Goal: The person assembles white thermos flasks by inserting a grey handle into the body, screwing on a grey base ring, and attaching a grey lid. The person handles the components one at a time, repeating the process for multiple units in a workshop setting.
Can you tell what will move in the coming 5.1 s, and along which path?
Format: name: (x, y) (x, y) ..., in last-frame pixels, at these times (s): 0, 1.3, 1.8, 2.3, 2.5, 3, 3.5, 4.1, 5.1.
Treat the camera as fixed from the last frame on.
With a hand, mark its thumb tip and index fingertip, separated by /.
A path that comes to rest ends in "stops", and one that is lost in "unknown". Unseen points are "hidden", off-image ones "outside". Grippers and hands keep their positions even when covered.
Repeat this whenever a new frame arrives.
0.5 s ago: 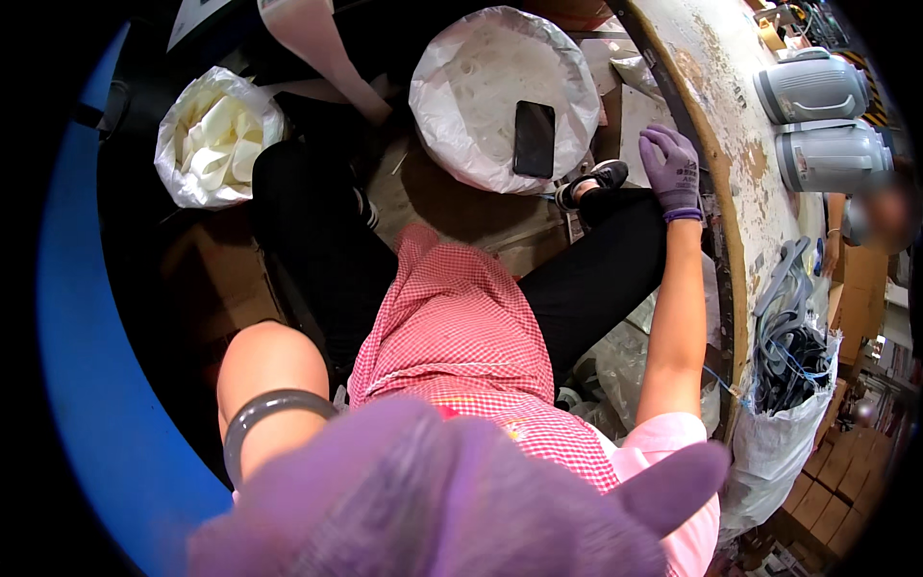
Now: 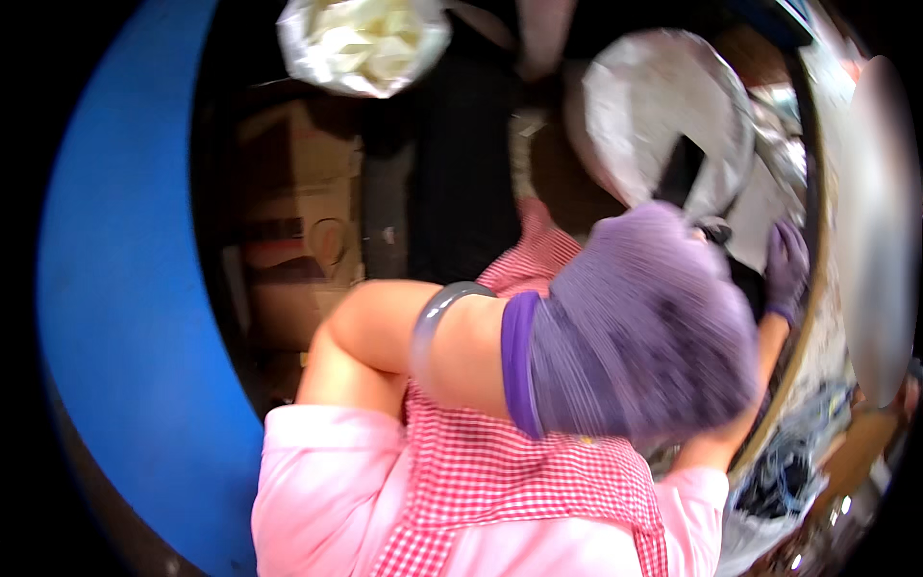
white thermos flask body: hidden (546, 211) (691, 390) (668, 367) (680, 349) (666, 180) (552, 146) (612, 134) (641, 168)
white gasket ring: hidden hidden (788, 282) (767, 249) (806, 210) hidden hidden hidden hidden
white gasket ring: hidden hidden hidden hidden hidden hidden hidden (682, 160) (650, 248)
left hand: (677, 350)/(652, 342) (303, 143)/(384, 66) (741, 340)/(781, 265) (744, 277)/(758, 242) (737, 270)/(766, 234) (499, 197)/outside (541, 210)/(503, 81) (629, 200)/(648, 116) (663, 268)/(717, 187)
right hand: (775, 231)/(778, 222) (613, 275)/(618, 224) (755, 333)/(801, 262) (719, 305)/(729, 277) (841, 176)/(856, 167) unknown

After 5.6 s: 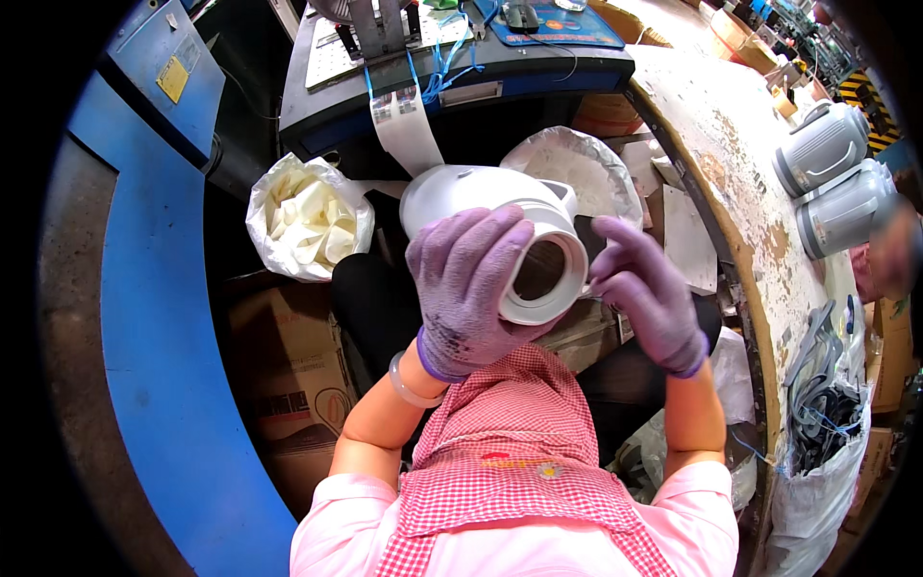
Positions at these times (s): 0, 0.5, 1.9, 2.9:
white thermos flask body: (493, 231) (479, 224) (469, 257) (469, 269)
small printed sticker label: hidden hidden (389, 116) (496, 197)
left hand: (557, 295)/(529, 228) (526, 279)/(452, 218) (479, 363)/(428, 319) (469, 371)/(420, 324)
right hand: (614, 272)/(603, 225) (539, 219)/(539, 187) (407, 138)/(398, 127) (518, 199)/(516, 205)

